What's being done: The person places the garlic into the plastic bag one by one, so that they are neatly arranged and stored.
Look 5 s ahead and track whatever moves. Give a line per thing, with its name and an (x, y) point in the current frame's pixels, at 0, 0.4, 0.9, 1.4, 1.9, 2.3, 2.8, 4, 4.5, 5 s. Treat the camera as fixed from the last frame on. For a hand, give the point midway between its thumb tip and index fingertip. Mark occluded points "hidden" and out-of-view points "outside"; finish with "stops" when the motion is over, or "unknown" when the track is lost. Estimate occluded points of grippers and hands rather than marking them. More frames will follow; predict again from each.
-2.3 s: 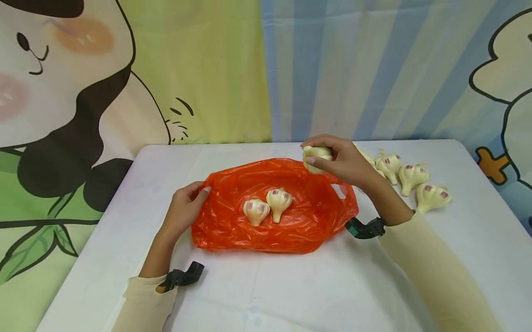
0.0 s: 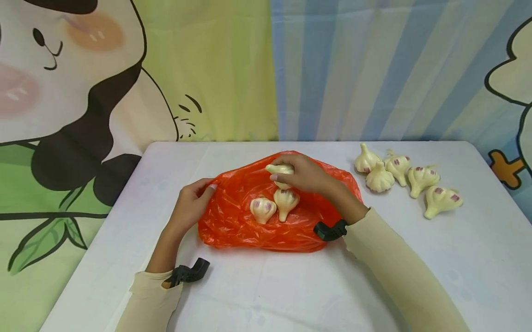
white garlic bulb: (282, 175) (282, 177) (270, 181) stops
right hand: (268, 174) (270, 177) (272, 177) (273, 177) (275, 177) (285, 173) (297, 170) (331, 173) (358, 169) (382, 173)

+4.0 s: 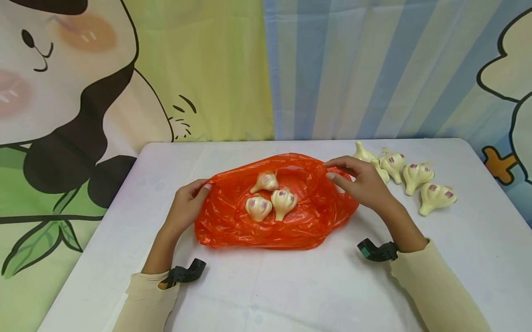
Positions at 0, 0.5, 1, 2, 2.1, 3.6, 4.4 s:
white garlic bulb: (382, 173) (382, 173) (382, 173) (375, 177) (375, 177) (372, 176) (367, 172)
right hand: (326, 172) (352, 168) (377, 171) (375, 171) (376, 169) (373, 175) (366, 172)

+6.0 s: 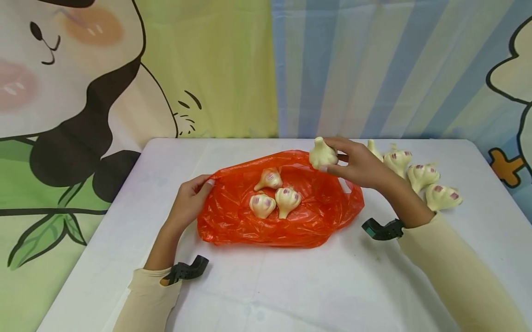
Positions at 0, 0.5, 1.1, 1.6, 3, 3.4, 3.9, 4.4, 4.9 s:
white garlic bulb: (322, 156) (304, 153) (286, 170) (285, 172) (298, 179) stops
right hand: (318, 156) (300, 155) (283, 169) (279, 174) (283, 173) (291, 169) (307, 160) (330, 151) (362, 143)

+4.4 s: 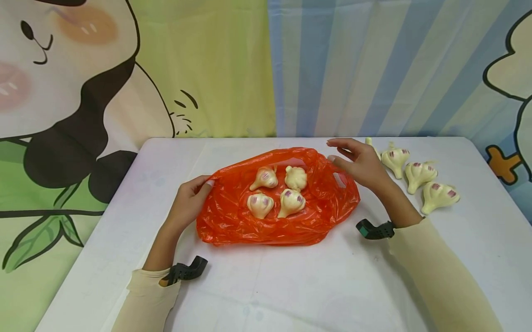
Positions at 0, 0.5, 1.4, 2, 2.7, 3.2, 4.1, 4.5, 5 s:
white garlic bulb: (369, 149) (369, 149) (367, 155) (366, 155) (364, 154) (359, 156) (358, 156) (357, 155) (355, 149)
right hand: (327, 150) (360, 141) (367, 142) (364, 142) (365, 145) (357, 154) (355, 153) (354, 152) (350, 148)

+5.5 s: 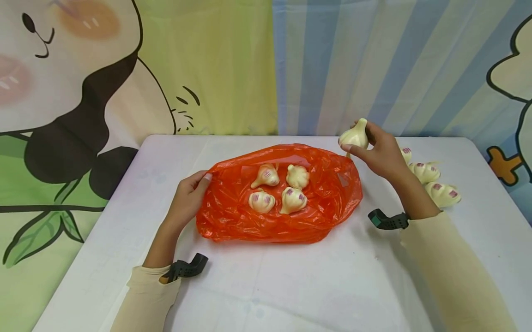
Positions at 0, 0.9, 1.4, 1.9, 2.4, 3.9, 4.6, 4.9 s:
white garlic bulb: (354, 136) (318, 126) (280, 146) (266, 167) (257, 177) (246, 186) stops
right hand: (348, 135) (311, 128) (274, 147) (258, 168) (247, 178) (257, 174) (276, 162) (294, 159)

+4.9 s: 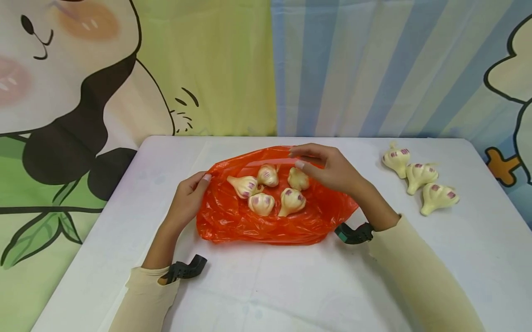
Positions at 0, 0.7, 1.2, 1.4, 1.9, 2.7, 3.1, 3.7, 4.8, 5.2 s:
white garlic bulb: (438, 197) (438, 197) (438, 197) (438, 197) (438, 197) (438, 197) (438, 197) (441, 195) (452, 181) (420, 173)
right hand: (292, 160) (320, 170) (351, 184) (359, 187) (389, 183) (442, 178) (440, 184) (434, 191) (444, 176) (412, 170)

